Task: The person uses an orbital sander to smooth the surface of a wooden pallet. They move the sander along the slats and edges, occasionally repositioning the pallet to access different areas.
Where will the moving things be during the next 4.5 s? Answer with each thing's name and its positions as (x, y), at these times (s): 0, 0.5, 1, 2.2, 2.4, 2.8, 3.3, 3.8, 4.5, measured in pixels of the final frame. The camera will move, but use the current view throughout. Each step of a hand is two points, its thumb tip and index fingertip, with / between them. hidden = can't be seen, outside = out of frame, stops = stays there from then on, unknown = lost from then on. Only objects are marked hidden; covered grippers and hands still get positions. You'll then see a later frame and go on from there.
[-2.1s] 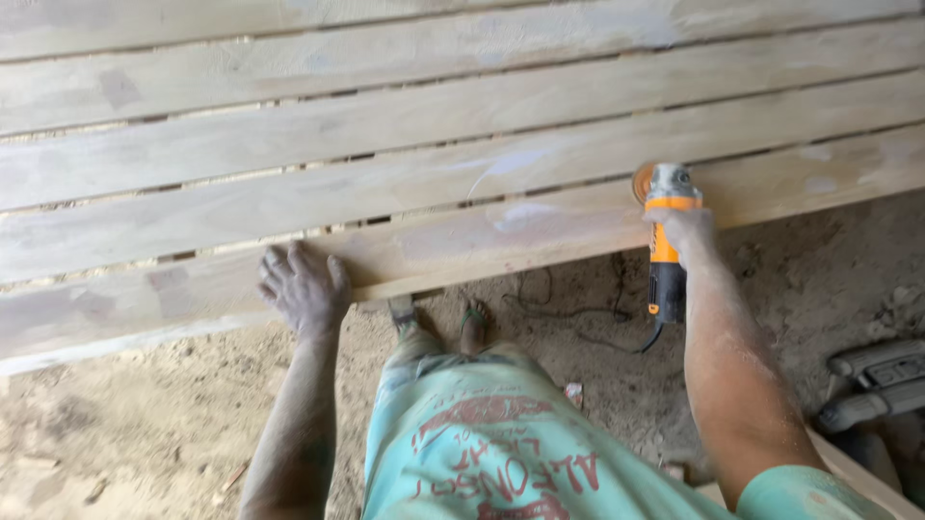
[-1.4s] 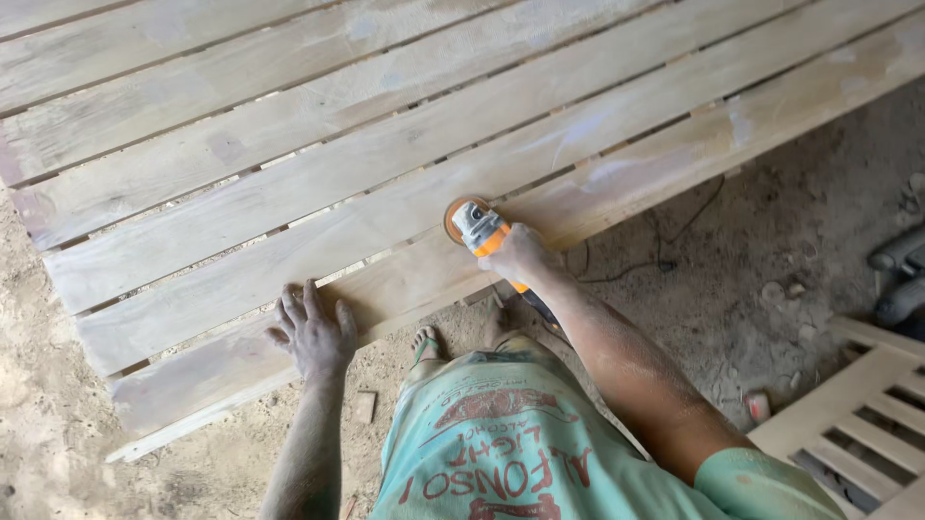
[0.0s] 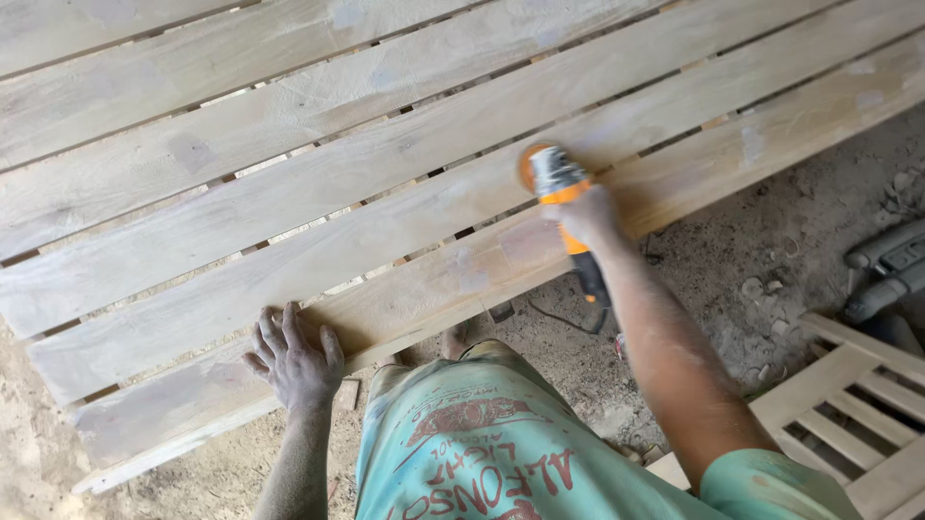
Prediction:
orange corded electric sander: (572, 214) (709, 155) (528, 240) (432, 292) (456, 295) (621, 258) (521, 296) (513, 291) (700, 218)
left hand: (326, 328)/(285, 303) (328, 325)/(286, 299) (324, 328)/(285, 303) (315, 332)/(279, 307) (295, 337)/(268, 313) (303, 336)/(270, 310) (299, 337)/(270, 315) (297, 338)/(269, 317) (301, 331)/(270, 310)
right hand: (548, 221)/(562, 204) (684, 136)/(702, 132) (512, 247)/(527, 234) (408, 301)/(431, 282) (439, 309)/(457, 291) (595, 250)/(613, 240) (500, 301)/(516, 286) (488, 293)/(506, 280) (679, 197)/(695, 191)

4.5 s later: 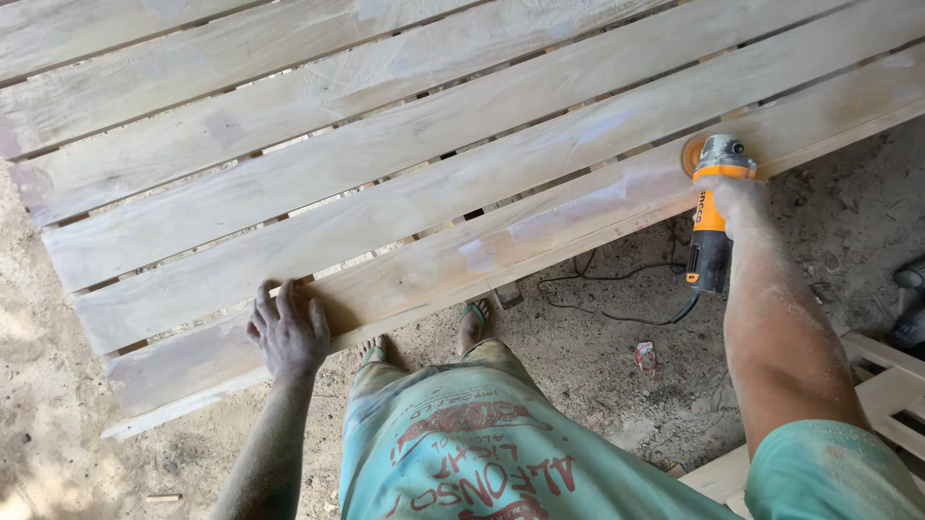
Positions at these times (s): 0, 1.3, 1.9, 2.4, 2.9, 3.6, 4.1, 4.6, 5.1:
orange corded electric sander: (717, 204) (389, 319) (462, 300) (215, 387) (135, 417) (139, 411) (132, 415) (247, 395) (226, 379)
left hand: (315, 301)/(288, 279) (133, 269)/(90, 233) (139, 266)/(95, 217) (110, 285)/(98, 207) (113, 283)/(97, 204) (105, 284)/(93, 207) (109, 282)/(93, 207) (115, 287)/(100, 207) (119, 284)/(102, 205)
right hand: (694, 182)/(712, 177) (366, 315)/(385, 306) (442, 281)/(471, 274) (185, 389)/(231, 384) (108, 424)/(166, 413) (108, 416)/(162, 407) (94, 428)/(152, 416) (225, 392)/(257, 386) (197, 384)/(235, 380)

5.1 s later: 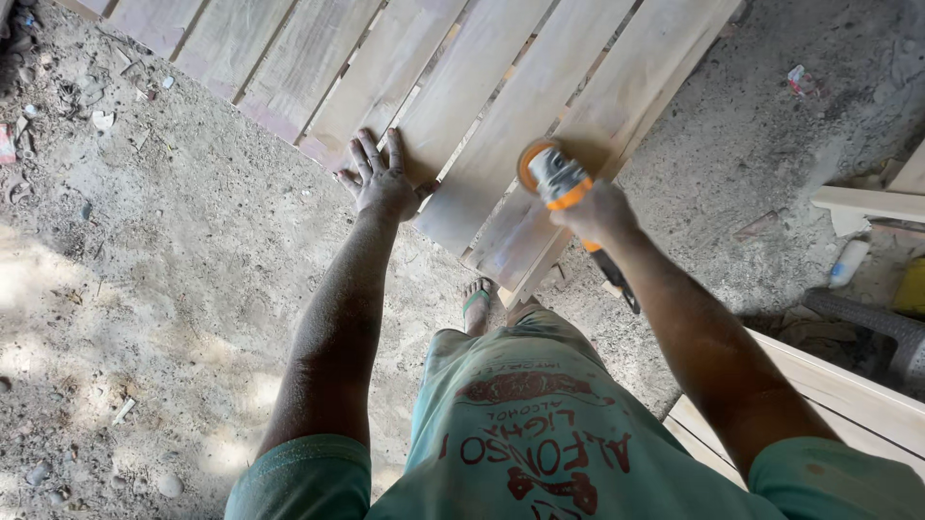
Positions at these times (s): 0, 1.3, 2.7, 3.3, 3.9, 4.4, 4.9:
orange corded electric sander: (575, 207) (710, 54) (666, 118) (596, 205) (727, 43) (573, 226) (540, 141)
left hand: (441, 187)/(389, 128) (443, 185)/(393, 126) (445, 187)/(393, 128) (443, 190)/(391, 131) (442, 187)/(391, 127) (440, 192)/(392, 142) (585, 279)/(578, 271)
right hand: (558, 223)/(579, 208) (680, 48)/(703, 26) (639, 130)/(654, 111) (585, 228)/(602, 207) (697, 36)/(712, 23) (571, 250)/(578, 224) (545, 133)/(515, 128)

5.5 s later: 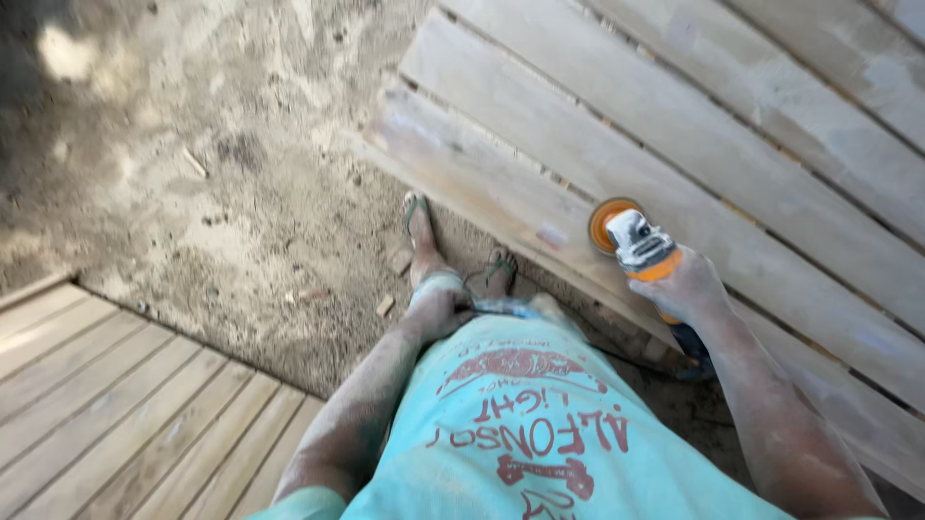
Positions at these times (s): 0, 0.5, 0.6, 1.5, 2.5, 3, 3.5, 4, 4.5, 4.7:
orange corded electric sander: (655, 273) (571, 254) (545, 231) (425, 144) (455, 154) (450, 121) (424, 156) (543, 243) (439, 146) (430, 118)
left hand: (471, 313)/(468, 305) (465, 329)/(461, 323) (450, 320)/(446, 316) (414, 198)/(390, 132) (437, 214)/(419, 142) (425, 173)/(408, 95) (406, 209)/(373, 138) (504, 293)/(517, 226) (405, 292)/(404, 267) (392, 291)/(389, 270)
right hand: (630, 279)/(647, 257) (548, 268)/(562, 243) (523, 251)/(536, 224) (416, 140)/(436, 136) (456, 152)/(471, 143) (448, 111)/(461, 107) (421, 146)/(440, 138) (527, 234)/(542, 220) (424, 174)/(425, 161) (404, 131)/(421, 116)

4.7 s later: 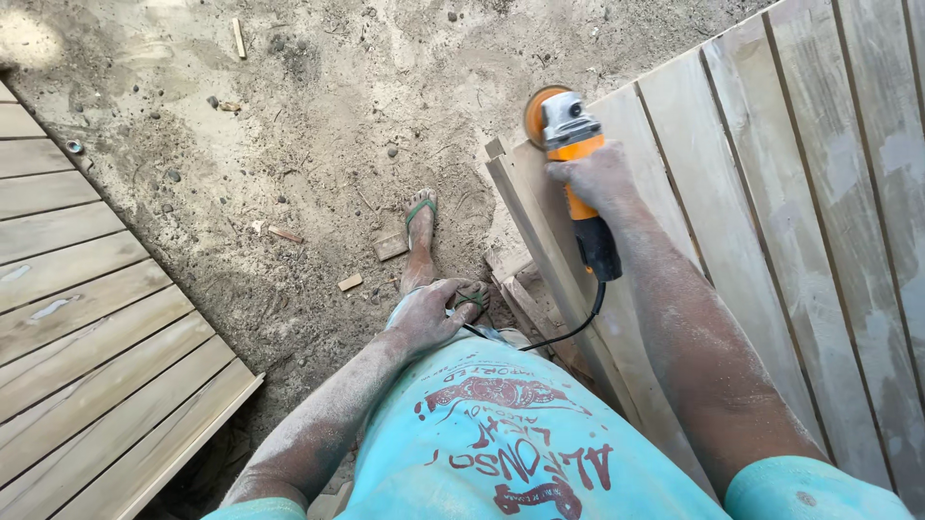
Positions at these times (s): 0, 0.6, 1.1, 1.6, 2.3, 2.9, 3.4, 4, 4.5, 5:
orange corded electric sander: (581, 176) (584, 187) (638, 346) (640, 323) (588, 209) (657, 384) (692, 464) (615, 263) (587, 192) (665, 408)
left hand: (472, 310)/(469, 286) (475, 308)/(472, 285) (492, 376)/(478, 366) (487, 369)/(479, 357) (472, 369)/(461, 361) (502, 462)/(495, 450) (554, 484)/(547, 467) (509, 445)/(504, 439) (494, 423)/(486, 421) (530, 473)/(527, 460)
right hand: (552, 173)/(570, 169) (555, 190)/(582, 186) (613, 344)/(631, 336) (615, 322)/(636, 312) (562, 223)/(583, 204) (634, 395)/(650, 379) (666, 461)/(675, 443) (589, 270)/(606, 253) (553, 199)/(580, 174) (644, 410)/(660, 399)

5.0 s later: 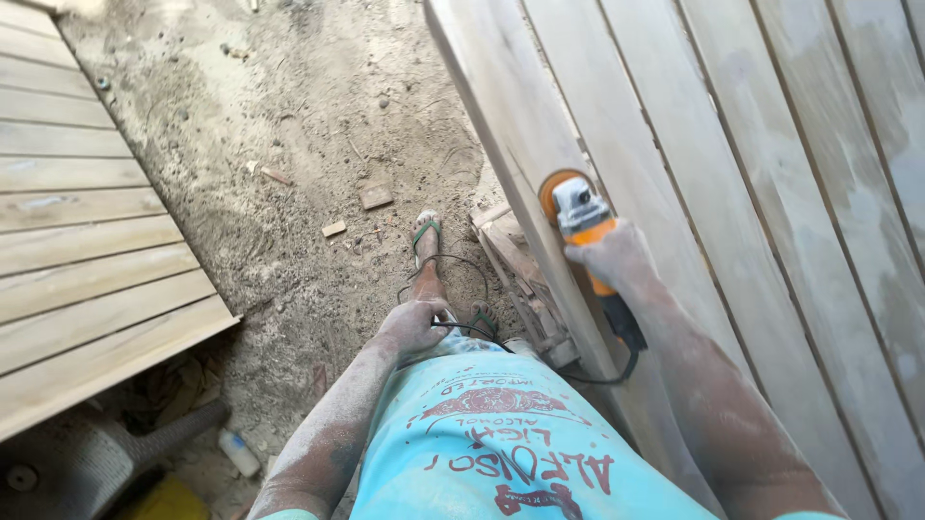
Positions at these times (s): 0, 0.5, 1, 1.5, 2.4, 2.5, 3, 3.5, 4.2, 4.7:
orange corded electric sander: (594, 253) (622, 306) (547, 113) (619, 314) (532, 108) (522, 72) (600, 254) (621, 300) (571, 187) (611, 275)
left hand: (447, 330)/(449, 322) (420, 337)/(412, 331) (399, 338)/(394, 335) (427, 341)/(418, 339) (423, 307)/(410, 309) (420, 301)/(409, 303) (435, 328)/(426, 324) (473, 342)/(461, 340) (435, 313)/(423, 311) (459, 335)/(447, 329)
right hand: (570, 252)/(591, 247) (594, 306)/(603, 295) (520, 120)/(539, 108) (594, 317)/(619, 309) (506, 116)/(528, 96) (485, 73)/(509, 50) (576, 264)/(596, 252) (603, 320)/(608, 299) (549, 196)/(573, 184) (587, 283)/(606, 272)

